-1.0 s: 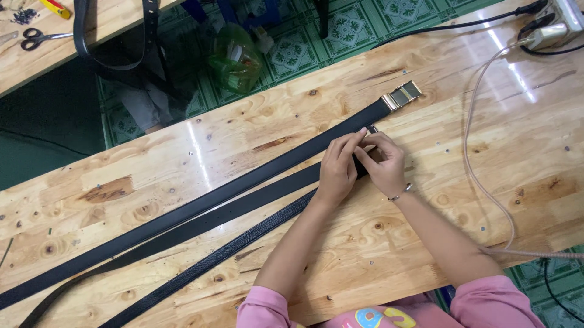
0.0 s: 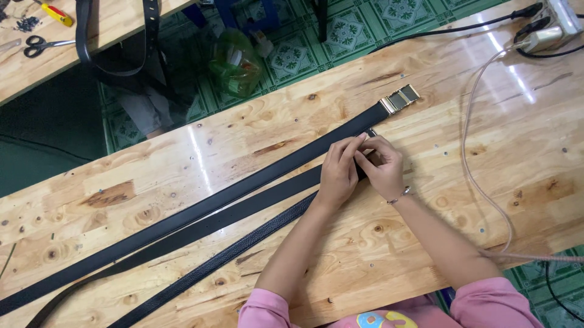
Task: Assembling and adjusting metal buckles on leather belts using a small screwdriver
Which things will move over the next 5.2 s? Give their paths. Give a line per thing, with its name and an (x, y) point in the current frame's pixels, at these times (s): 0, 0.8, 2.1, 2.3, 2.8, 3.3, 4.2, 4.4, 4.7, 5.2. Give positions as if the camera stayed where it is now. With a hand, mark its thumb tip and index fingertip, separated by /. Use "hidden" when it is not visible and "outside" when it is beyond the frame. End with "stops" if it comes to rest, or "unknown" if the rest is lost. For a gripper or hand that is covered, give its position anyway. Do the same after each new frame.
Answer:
small green-handled screwdriver: hidden (358, 141) (352, 152) (357, 146) (356, 147) (355, 142) (346, 151) (351, 151) (366, 145) (368, 138)
left hand: (347, 154)/(363, 134) (347, 150)/(343, 129) (360, 151)/(356, 148) (360, 150)/(361, 138) (361, 150)/(355, 143) (357, 146)/(355, 138) (358, 151)/(351, 141) (356, 152)/(356, 145) (322, 140)/(330, 143) (324, 133)/(333, 127)
right hand: (354, 150)/(355, 149) (352, 150)/(356, 148) (354, 156)/(357, 148) (356, 154)/(355, 147) (350, 153)/(348, 152) (352, 153)/(351, 152) (350, 158)/(351, 154) (352, 157)/(356, 145) (357, 150)/(351, 146) (359, 148)/(370, 124)

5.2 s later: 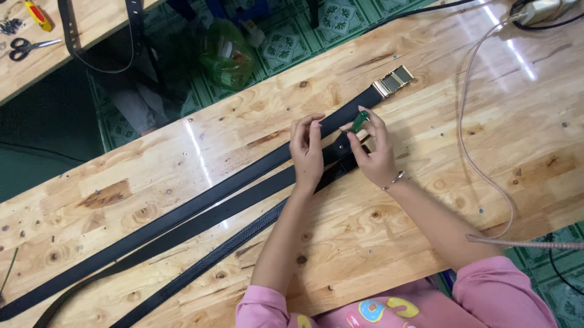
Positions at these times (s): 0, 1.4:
left hand: (313, 118)/(323, 112) (338, 146)/(338, 139)

